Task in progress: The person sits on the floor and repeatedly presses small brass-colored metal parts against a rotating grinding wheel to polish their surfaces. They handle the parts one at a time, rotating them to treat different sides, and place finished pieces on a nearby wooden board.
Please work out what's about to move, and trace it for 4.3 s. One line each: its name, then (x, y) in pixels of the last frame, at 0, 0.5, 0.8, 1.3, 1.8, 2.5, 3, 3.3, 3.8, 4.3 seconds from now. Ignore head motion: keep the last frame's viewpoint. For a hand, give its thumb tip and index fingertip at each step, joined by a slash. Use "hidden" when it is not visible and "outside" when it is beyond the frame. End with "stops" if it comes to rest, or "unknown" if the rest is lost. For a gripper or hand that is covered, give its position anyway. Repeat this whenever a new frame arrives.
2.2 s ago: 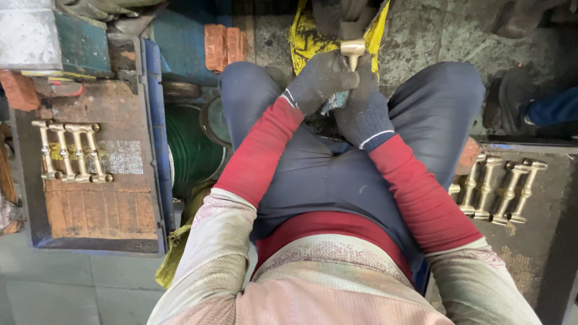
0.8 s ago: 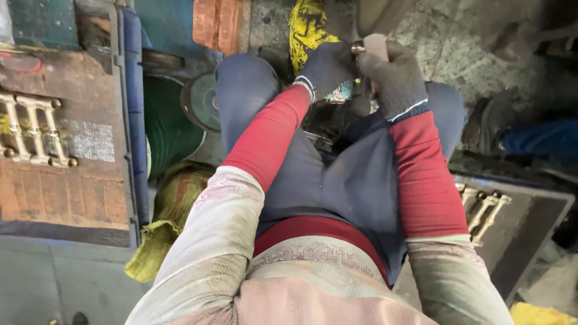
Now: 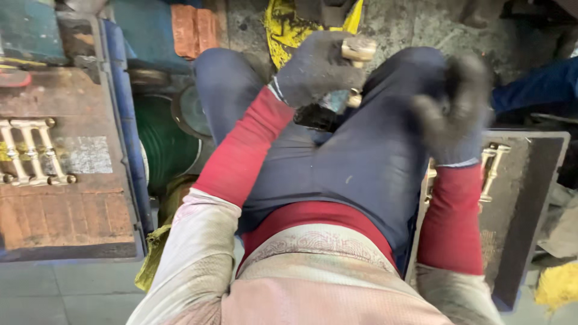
brass handle with T-shaped ends: (357, 69) (341, 54) (333, 43) (330, 40) (332, 42) (318, 69) (308, 61) (302, 57) (333, 73) (333, 40)
worn gray-blue cloth scrap: (336, 97) (309, 76) (319, 71) (323, 68) (321, 62) (313, 63) (300, 52) (294, 46) (306, 74) (319, 70)
left hand: (357, 79)/(363, 62) (317, 43)/(333, 41) (314, 43)/(324, 39) (314, 47)/(319, 43) (316, 41)/(319, 41) (312, 43)/(314, 38) (308, 34)/(310, 45) (304, 33)/(312, 36) (311, 42)/(321, 35) (314, 38)/(324, 38)
right hand: (417, 108)/(457, 69) (338, 71)/(338, 43) (345, 45)/(344, 29) (342, 47)/(344, 38) (332, 70)/(323, 42) (305, 78)/(310, 57) (307, 50)/(299, 44) (308, 36)/(302, 37) (336, 68)/(317, 72) (347, 42)/(344, 28)

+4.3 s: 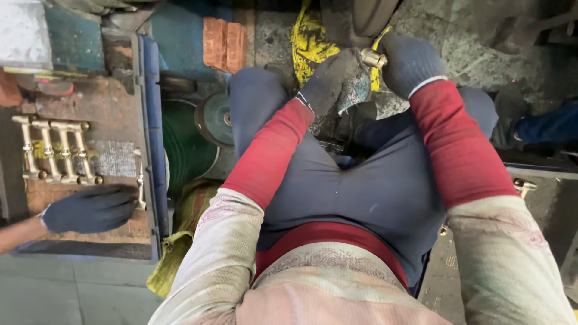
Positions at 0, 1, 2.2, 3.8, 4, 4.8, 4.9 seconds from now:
brass handle with T-shaped ends: (373, 60) (368, 55) (348, 89) (355, 44) (353, 48) stops
worn gray-blue cloth scrap: (355, 88) (357, 77) (350, 78) (340, 77) (340, 81) (339, 74) (341, 72)
left hand: (354, 57)/(364, 57) (351, 55)/(356, 58) (343, 65)/(354, 49) (338, 50)/(345, 57) (332, 64)/(337, 48) (340, 44)/(341, 51) (341, 45)/(343, 46)
right hand: (387, 62)/(385, 48) (375, 71)/(379, 60) (329, 99)/(331, 86) (376, 39)/(376, 35) (374, 42)/(378, 40) (340, 84)/(349, 74) (338, 86)/(349, 72)

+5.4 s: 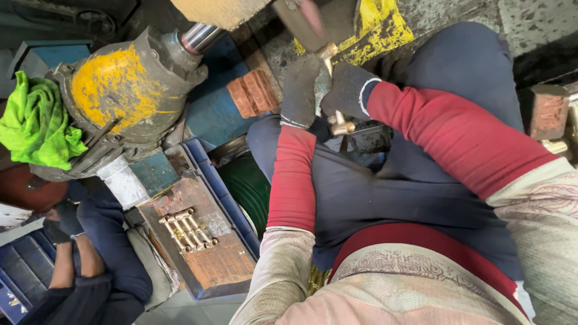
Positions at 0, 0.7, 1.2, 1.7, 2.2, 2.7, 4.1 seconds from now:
brass handle with T-shaped ends: (334, 88) (319, 81) (319, 67) (321, 69) (315, 83) (308, 99) outside
worn gray-blue cloth scrap: (322, 85) (320, 92) (319, 98) (322, 96) (324, 90) (309, 134) (293, 167)
left hand: (314, 73)/(315, 61) (311, 69)/(313, 58) (320, 76)/(316, 60) (318, 73)/(318, 69) (314, 66)/(323, 71) (304, 116)/(302, 95) (287, 160)/(286, 136)
right hand: (327, 107)/(332, 103) (310, 108)/(305, 99) (329, 82)/(323, 65) (338, 72)/(329, 60) (343, 84)/(338, 58) (328, 109)/(325, 100) outside

